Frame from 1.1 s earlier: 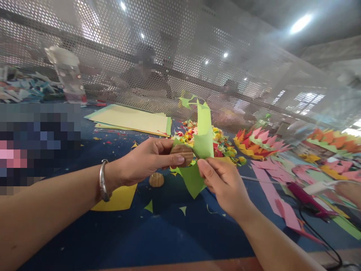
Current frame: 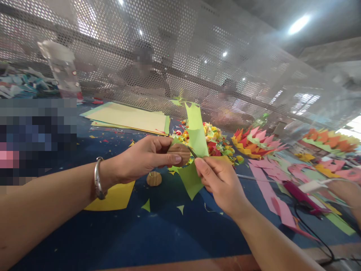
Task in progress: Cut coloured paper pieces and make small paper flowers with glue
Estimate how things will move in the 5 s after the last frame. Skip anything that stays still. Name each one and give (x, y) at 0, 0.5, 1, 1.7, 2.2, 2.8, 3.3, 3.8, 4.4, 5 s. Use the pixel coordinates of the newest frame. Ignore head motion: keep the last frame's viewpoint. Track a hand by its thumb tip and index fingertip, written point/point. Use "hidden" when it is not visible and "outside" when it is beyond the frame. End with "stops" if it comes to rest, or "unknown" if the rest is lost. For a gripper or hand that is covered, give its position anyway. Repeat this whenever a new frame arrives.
green paper sheet with scalloped cut edges: (196, 152) (196, 147) (196, 145) (180, 167) (180, 175) stops
larger cardboard disc: (179, 154) (180, 156) (175, 146) (179, 157) (178, 150) (175, 148) (178, 151) (178, 151) (176, 150) (175, 151)
scissors with dark red handles: (195, 156) (200, 153) (197, 153) (201, 150) (198, 148) (194, 150) (194, 152) stops
left hand: (186, 160)/(187, 160) (187, 163)/(187, 161) (182, 151)/(178, 153) (186, 164)/(181, 164) (186, 150)/(183, 150) (182, 146)/(181, 151) (185, 152)/(185, 158) (186, 151)/(184, 155) (185, 151)/(183, 160) (182, 153)/(182, 161)
right hand: (196, 159)/(206, 180) (199, 156)/(210, 173) (193, 156)/(199, 169) (195, 153)/(198, 162) (188, 150)/(192, 158) (195, 152)/(194, 167) (194, 153)/(197, 172) (194, 154)/(201, 173) (194, 153)/(203, 173) (193, 156)/(203, 175)

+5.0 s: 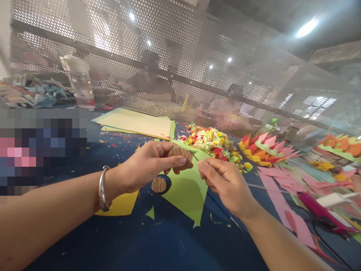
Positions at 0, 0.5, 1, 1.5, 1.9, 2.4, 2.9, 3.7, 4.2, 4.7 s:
larger cardboard disc: (180, 158) (180, 159) (180, 159) (180, 160) (180, 161) (178, 168) (180, 169) (179, 195) (177, 204) (172, 216)
scissors with dark red handles: (199, 160) (198, 161) (198, 160) (199, 157) (198, 160) (192, 168) (194, 167) (222, 214) (234, 213) (233, 213)
left hand: (188, 160)/(187, 169) (188, 161)/(189, 166) (188, 163)/(188, 169) (189, 162)/(185, 164) (189, 166)/(180, 172) (189, 178)/(182, 181) (188, 179)/(183, 182) (177, 208)/(181, 191) (172, 214)/(182, 193) (159, 183)/(164, 175)
right hand: (199, 164)/(210, 183) (198, 163)/(210, 183) (198, 162)/(209, 182) (197, 161)/(206, 176) (196, 163)/(204, 179) (191, 172)/(207, 186) (193, 169)/(205, 186) (213, 215)/(226, 227) (230, 217)/(236, 220) (231, 217)/(235, 213)

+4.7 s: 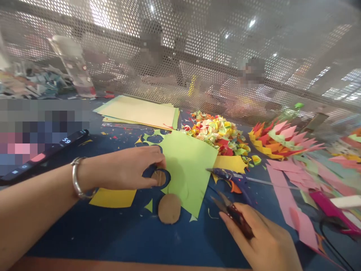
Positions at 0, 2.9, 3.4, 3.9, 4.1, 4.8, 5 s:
green paper sheet with scalloped cut edges: (186, 166) (172, 126) (171, 125) (165, 126) stops
left hand: (157, 178)/(163, 170) (158, 107)/(153, 109) (167, 119)/(168, 115) (155, 177)/(156, 174) (178, 168)/(175, 161) (200, 159)/(198, 159) (198, 160)/(191, 161)

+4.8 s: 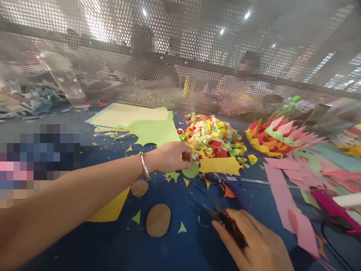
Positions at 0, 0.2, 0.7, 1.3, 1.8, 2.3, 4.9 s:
scissors with dark red handles: (223, 218) (223, 218) (223, 218) (222, 217) (216, 214) (201, 211) (238, 219)
green paper circle: (191, 170) (184, 171) (163, 192) stops
yellow paper rectangle: (111, 202) (111, 202) (111, 202) (104, 202) (115, 182) (97, 182) (94, 213)
left hand: (189, 165)/(188, 165) (184, 168)/(179, 168) (175, 158)/(185, 156) (121, 182)/(128, 172) (127, 163)/(126, 166) (126, 159)/(129, 163) unknown
right hand: (219, 225)/(224, 215) (220, 225)/(224, 216) (219, 225)/(225, 215) (220, 225)/(225, 216) (213, 223)/(221, 216) (199, 213)/(208, 207) (144, 232)/(156, 208)

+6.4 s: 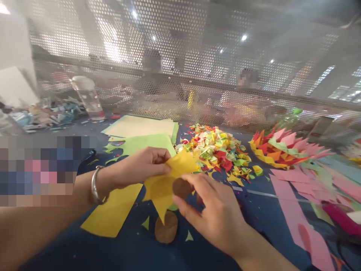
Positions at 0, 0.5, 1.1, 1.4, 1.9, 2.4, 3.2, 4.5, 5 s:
smaller cardboard disc: (181, 188) (184, 178) (181, 181) (179, 183) (182, 180) (174, 186) (168, 192) (172, 184) (178, 181)
yellow paper piece with scalloped cut edges: (168, 181) (155, 185) (146, 202) (143, 213) (146, 220) (153, 166) (155, 168) (159, 158) (166, 157)
left hand: (177, 171)/(172, 172) (166, 181)/(163, 177) (163, 187)/(162, 193) (168, 191)/(170, 192) (166, 201)/(161, 201) (159, 158)/(159, 161) (168, 175)/(166, 165) (169, 179)/(160, 158) (170, 188)/(165, 164)
right hand: (176, 198)/(181, 181) (182, 184)/(186, 171) (179, 187)/(183, 174) (177, 187)/(180, 174) (180, 185)/(183, 172) (173, 195)/(173, 178) (168, 199)/(168, 182) (176, 182)/(179, 180) (181, 178)/(186, 174)

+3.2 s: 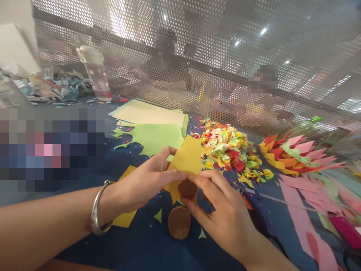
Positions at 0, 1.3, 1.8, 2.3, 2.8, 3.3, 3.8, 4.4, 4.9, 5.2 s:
smaller cardboard disc: (188, 188) (192, 180) (198, 177) (202, 177) (193, 181) (192, 180) (186, 174) (189, 168) (196, 174) (197, 176)
scissors with dark red handles: hidden hidden (220, 219) (220, 219) (220, 219) (220, 219) (220, 219) (229, 218) (227, 210) (223, 203)
yellow paper piece with scalloped cut edges: (185, 163) (189, 153) (194, 152) (200, 150) (190, 154) (187, 154) (180, 149) (175, 147) (174, 154) (173, 159)
left hand: (191, 171)/(186, 159) (192, 175)/(181, 151) (192, 185)/(185, 158) (166, 175)/(176, 167) (202, 185)/(201, 182) (197, 184)/(197, 183) (191, 178)/(192, 178) (195, 169)/(197, 168) (204, 177)/(203, 167) (206, 180)/(205, 170)
right hand: (187, 196)/(187, 178) (199, 180)/(198, 176) (205, 176)/(206, 171) (209, 174)/(208, 175) (199, 179)/(199, 182) (197, 179)/(200, 190) (215, 192)/(216, 200) (232, 226)/(234, 236) (226, 207)/(223, 205) (222, 206)/(213, 201)

